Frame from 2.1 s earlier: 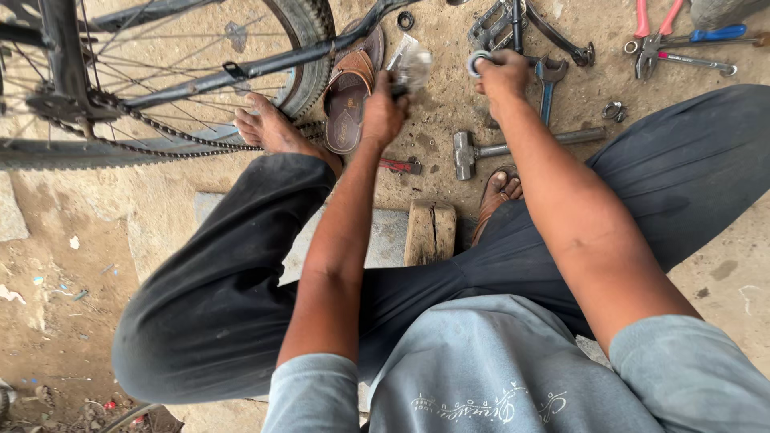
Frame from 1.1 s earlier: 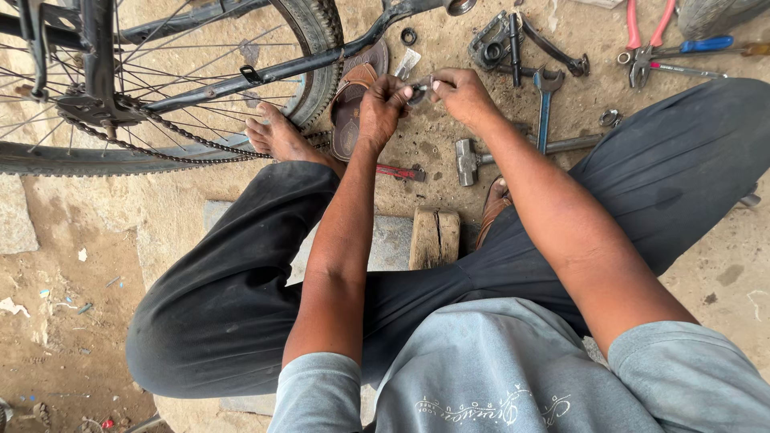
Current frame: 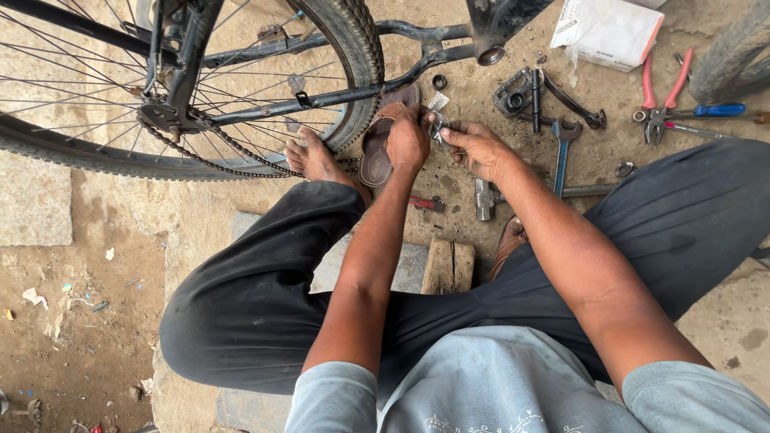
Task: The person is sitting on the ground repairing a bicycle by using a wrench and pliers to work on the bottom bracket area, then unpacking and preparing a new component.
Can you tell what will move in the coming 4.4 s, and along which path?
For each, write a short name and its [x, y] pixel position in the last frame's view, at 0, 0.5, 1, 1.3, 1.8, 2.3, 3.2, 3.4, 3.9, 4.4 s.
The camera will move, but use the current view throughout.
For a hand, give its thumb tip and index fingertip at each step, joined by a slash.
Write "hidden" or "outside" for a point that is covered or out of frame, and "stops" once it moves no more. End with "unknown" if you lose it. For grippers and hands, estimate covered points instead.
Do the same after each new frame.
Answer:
small clear plastic bag: [438, 126] [430, 125] [435, 120] [449, 124] [446, 128] [459, 132] [465, 138] [452, 138] [424, 120] [442, 135]
metal bearing cup: [440, 132] [432, 128] [435, 124] [450, 126] [446, 131] [449, 132] [453, 132] [443, 126] [472, 98] [495, 80]
left hand: [432, 116]/[426, 116] [418, 112]/[415, 113] [421, 103]/[419, 106] [446, 116]/[442, 114] [440, 110]/[429, 108] [452, 122]/[445, 120] [456, 139]/[456, 127] [447, 134]/[442, 126] [428, 125]/[414, 119] [434, 126]/[424, 125]
right hand: [444, 133]/[443, 133] [436, 136]/[436, 132] [440, 135]/[443, 135] [461, 119]/[457, 124] [453, 127]/[454, 126] [457, 133]/[464, 117] [479, 135]/[479, 133] [461, 133]/[459, 118] [485, 100]/[477, 100] [483, 90]/[503, 70]

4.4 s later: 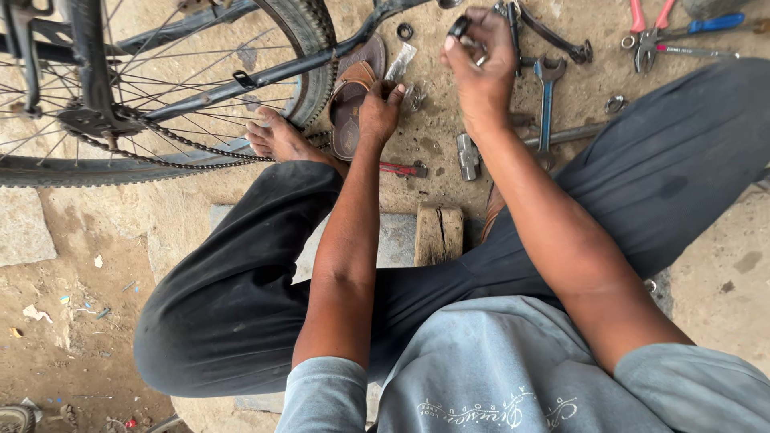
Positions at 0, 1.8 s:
right hand: [448, 41]/[467, 15] [438, 26]/[461, 4]

